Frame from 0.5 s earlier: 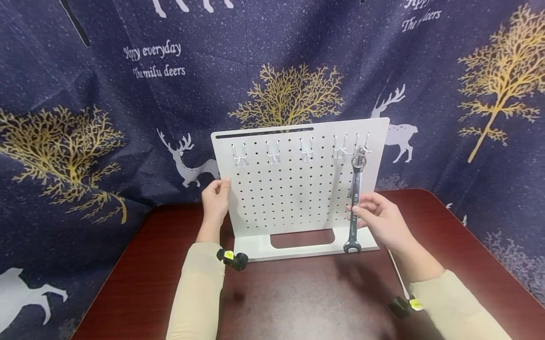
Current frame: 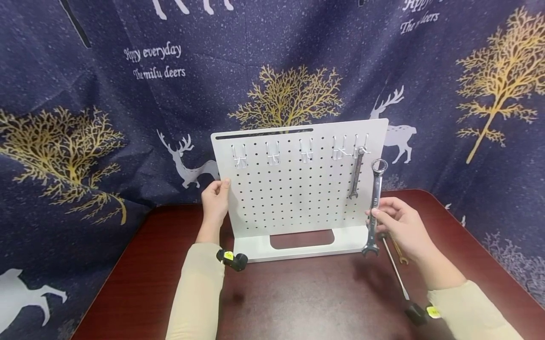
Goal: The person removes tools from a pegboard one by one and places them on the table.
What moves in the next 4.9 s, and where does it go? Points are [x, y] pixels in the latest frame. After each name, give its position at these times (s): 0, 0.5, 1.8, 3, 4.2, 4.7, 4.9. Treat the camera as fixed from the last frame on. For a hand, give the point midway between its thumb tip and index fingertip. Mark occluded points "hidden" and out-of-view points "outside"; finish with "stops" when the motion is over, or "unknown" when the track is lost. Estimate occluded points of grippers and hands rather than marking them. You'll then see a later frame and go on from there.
large silver combination wrench: [375, 208] [396, 214] [424, 226] [420, 237] [419, 242] stops
right hand: [373, 209] [394, 214] [423, 222] [419, 230] [418, 224] [406, 211] [400, 206]

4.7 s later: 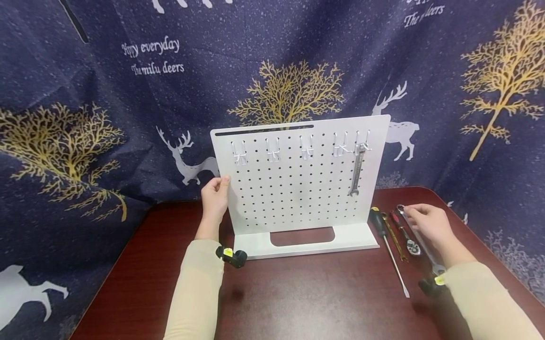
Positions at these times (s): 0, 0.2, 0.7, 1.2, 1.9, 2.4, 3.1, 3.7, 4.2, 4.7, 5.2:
small silver combination wrench: [358, 170] [358, 170] [358, 170] [358, 170] [355, 171] [357, 176] [364, 182] [369, 182] [375, 186] [388, 192] [406, 200]
right hand: [408, 209] [402, 204] [389, 191] [376, 181] [359, 171] [353, 177] [360, 186] [366, 186] [371, 189] [385, 195] [402, 203]

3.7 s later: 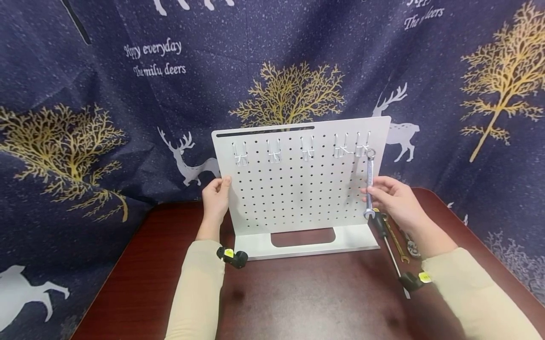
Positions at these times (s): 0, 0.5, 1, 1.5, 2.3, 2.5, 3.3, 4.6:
small silver combination wrench: [370, 183] [375, 187] [389, 193] [406, 201] [424, 214] [428, 218] [432, 228] [427, 236]
right hand: [367, 187] [372, 190] [385, 196] [403, 204] [422, 215] [425, 217] [431, 224] [429, 231]

